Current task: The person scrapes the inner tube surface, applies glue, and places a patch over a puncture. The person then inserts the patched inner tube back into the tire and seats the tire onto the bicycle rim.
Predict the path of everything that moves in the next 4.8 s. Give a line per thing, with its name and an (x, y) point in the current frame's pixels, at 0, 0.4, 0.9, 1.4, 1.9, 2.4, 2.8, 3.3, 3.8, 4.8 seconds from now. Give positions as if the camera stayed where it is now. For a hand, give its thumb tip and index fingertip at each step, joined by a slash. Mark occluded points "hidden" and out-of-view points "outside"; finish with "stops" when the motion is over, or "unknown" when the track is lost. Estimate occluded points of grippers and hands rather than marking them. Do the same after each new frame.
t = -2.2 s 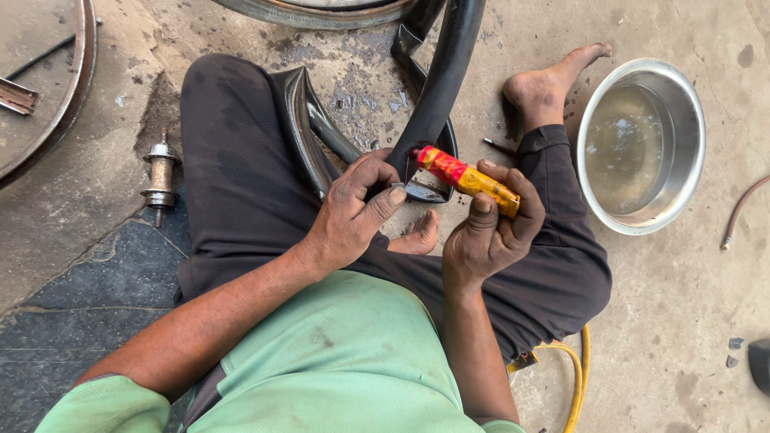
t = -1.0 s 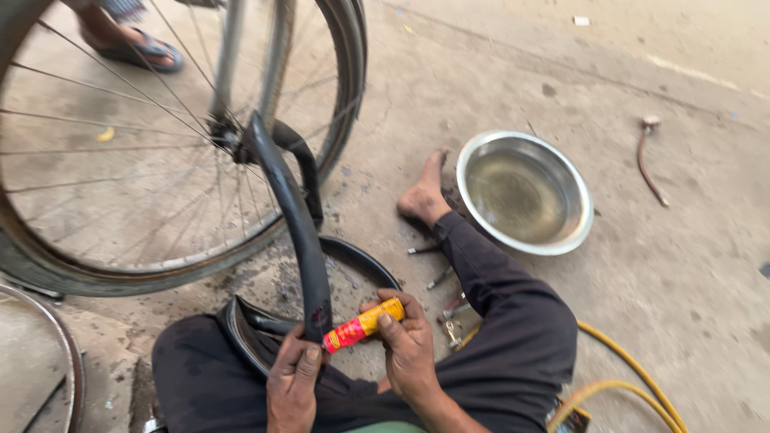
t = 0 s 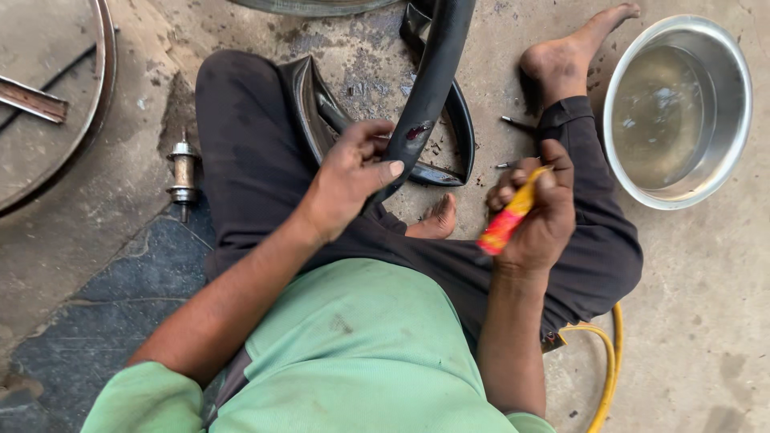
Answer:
black rubber inner tube: (427, 99) (430, 98) (425, 110) (417, 105) (417, 100) (428, 103) (404, 125) (365, 77) (372, 72) (449, 107)
red and yellow glue tube: (510, 216) (458, 175) (455, 173) (448, 178) (456, 173) (667, 297) (652, 362) (613, 331) (582, 306) (582, 306)
yellow-edged patch packet: (571, 347) (571, 347) (571, 347) (571, 347) (571, 347) (571, 347) (571, 347) (571, 347) (564, 337) (653, 398)
left hand: (402, 168)/(399, 134) (405, 173)/(404, 153) (401, 175)/(398, 153) (396, 177)/(394, 153) (396, 171)/(398, 148) (412, 173)/(413, 141) (402, 153)/(401, 130) (369, 118)/(362, 95) (373, 112)/(373, 85) (437, 139)/(444, 114)
right hand: (543, 178)/(548, 145) (449, 182)/(423, 149) (439, 176)/(413, 142) (436, 172)/(402, 141) (449, 175)/(421, 142) (687, 283)/(694, 253) (672, 355)/(666, 347) (550, 309)/(558, 297) (538, 318)/(549, 321) (626, 387)/(629, 389)

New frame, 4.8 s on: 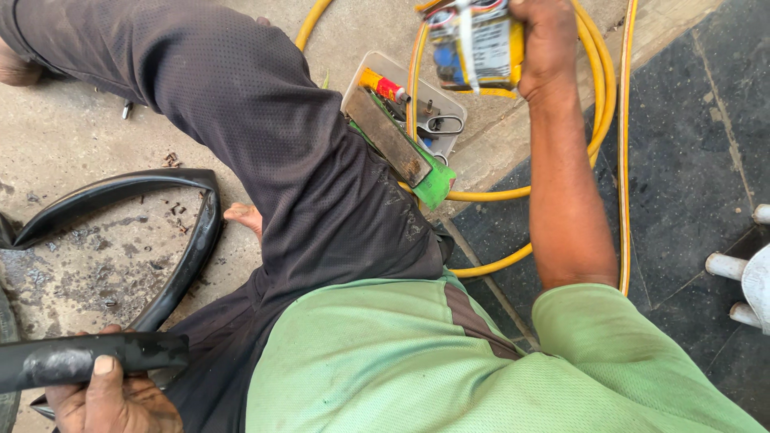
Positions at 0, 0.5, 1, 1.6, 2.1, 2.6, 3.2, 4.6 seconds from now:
black rubber inner tube: (66, 361) (78, 326) (62, 325) (39, 318) (36, 316) (43, 317) (38, 325) (44, 326)
yellow-edged patch packet: (473, 46) (438, 59) (444, 73) (443, 89) (423, 94) (422, 98) (417, 102) (378, 105)
left hand: (111, 360)/(84, 352) (127, 343)/(77, 332) (119, 337)/(58, 330) (126, 321)/(63, 319) (126, 322)/(65, 321) (126, 323)/(66, 321) (123, 328)/(60, 326) (126, 331)/(70, 326)
right hand: (514, 7)/(515, 6) (467, 30)/(466, 34) (456, 56)/(460, 62) (456, 66)/(460, 72) (438, 76)/(442, 76) (455, 79)/(453, 91) (434, 101)/(453, 109) (422, 114)/(418, 116)

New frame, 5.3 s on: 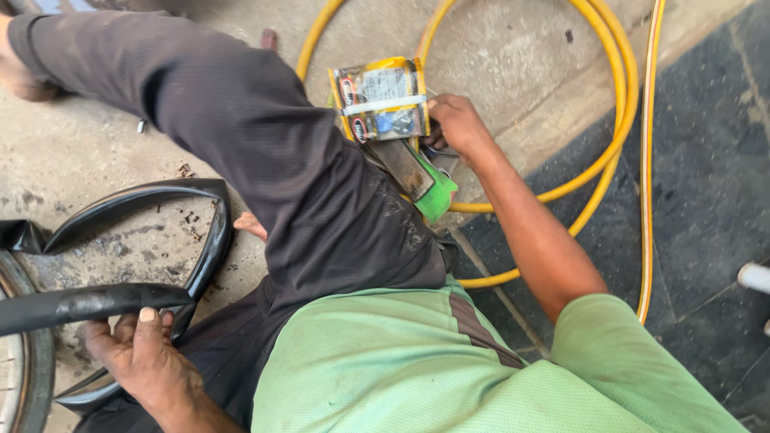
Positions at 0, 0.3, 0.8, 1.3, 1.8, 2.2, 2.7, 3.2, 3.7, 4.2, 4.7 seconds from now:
black rubber inner tube: (72, 306) (75, 287) (132, 277) (127, 274) stops
yellow-edged patch packet: (381, 102) (400, 97) (504, 35) (185, 282) (158, 327) (187, 317) (193, 321) (206, 331) (200, 334) (203, 316) (215, 319)
left hand: (153, 315)/(103, 310) (170, 298)/(121, 288) (203, 288)/(150, 282) (161, 371)/(156, 311) (172, 346)/(168, 326) (197, 337)/(198, 317) (199, 340)/(198, 319) (210, 348)/(211, 323) (209, 351)/(204, 326) (215, 332)/(211, 310) (231, 333)/(164, 323)
right hand: (432, 101)/(423, 110) (437, 106)/(444, 109) (547, 52)/(515, 7) (220, 252)/(195, 234) (189, 275)/(190, 252) (202, 251)/(205, 241) (227, 258)/(211, 264) (221, 282)/(225, 283) (233, 315)/(229, 304) (225, 282)/(227, 280) (232, 310)/(233, 297)

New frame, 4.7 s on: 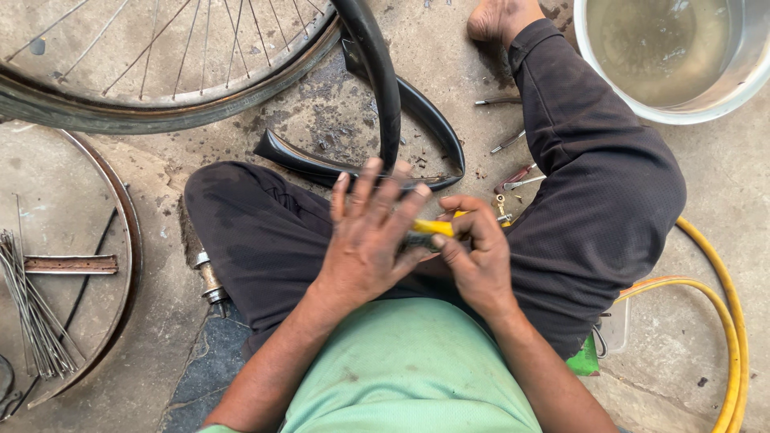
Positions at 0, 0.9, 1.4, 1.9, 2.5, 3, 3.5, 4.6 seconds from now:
yellow-edged patch packet: (433, 232) (420, 238) (679, 272) (594, 281) (605, 287) (617, 294) stops
small round repair patch: hidden hidden hidden hidden (583, 227) (422, 230) (425, 232) (428, 233)
left hand: (425, 251)/(416, 194) (406, 231)/(399, 223) (391, 219)/(383, 188) (404, 235)/(407, 206) outside (410, 233)/(412, 240) (420, 251)/(426, 243) (422, 240)/(425, 236)
right hand: (436, 237)/(451, 233) (444, 232)/(444, 230) (732, 305)/(751, 310) (610, 286)/(610, 290) (597, 230)/(607, 232) (431, 231)/(439, 229) (440, 249)/(440, 220) (441, 237)/(431, 211)

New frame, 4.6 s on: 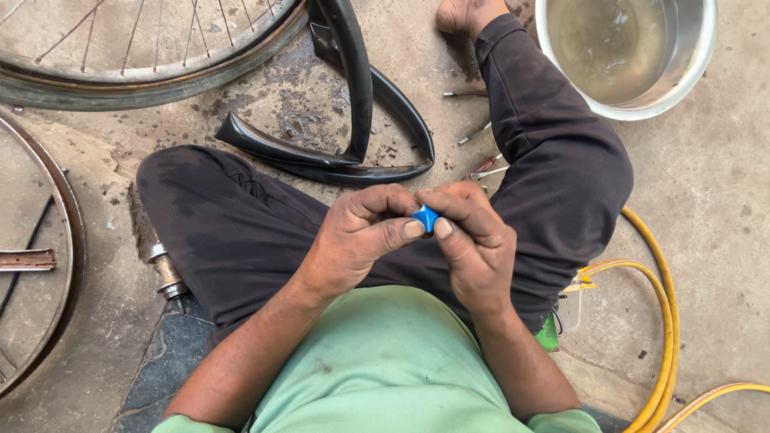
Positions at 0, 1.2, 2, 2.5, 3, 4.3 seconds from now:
black rubber inner tube: (360, 96) (360, 96) (359, 87) (297, 127) (271, 117) (268, 110)
small round repair patch: (425, 219) (425, 218) (453, 183) (410, 182) (328, 184) (304, 166)
blue patch backing film: (425, 219) (422, 217) hidden hidden (313, 76) (313, 76)
left hand: (420, 225)/(421, 223) (417, 220)/(411, 210) (378, 128)/(344, 95) (350, 203)/(329, 165) (335, 203)/(310, 173) (304, 176)/(320, 160)
right hand: (437, 223)/(428, 197) (432, 226)/(430, 216) (468, 181)/(469, 175) (421, 197)/(425, 185) (339, 203)/(340, 193) (333, 177)/(338, 141)

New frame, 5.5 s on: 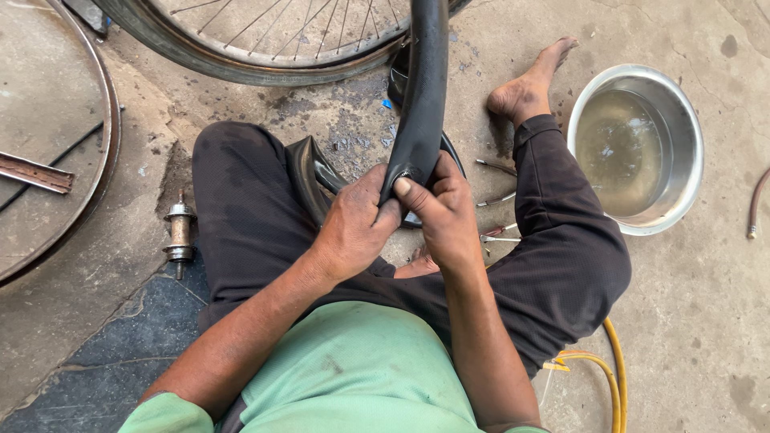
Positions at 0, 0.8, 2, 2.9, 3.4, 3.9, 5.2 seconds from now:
black rubber inner tube: (421, 126) (419, 134) (425, 136) (437, 119) (419, 141) stops
left hand: (396, 201)/(398, 187) (394, 206)/(402, 181) (406, 215)/(415, 187) (402, 215)/(401, 191) (402, 203)/(406, 175) (396, 210)/(408, 184) (400, 209)/(401, 187)
right hand: (399, 184)/(405, 160) (399, 191)/(410, 151) (418, 205)/(416, 162) (415, 191)/(416, 161) (413, 174)/(408, 151) (403, 183)/(410, 161) (414, 199)/(414, 158)

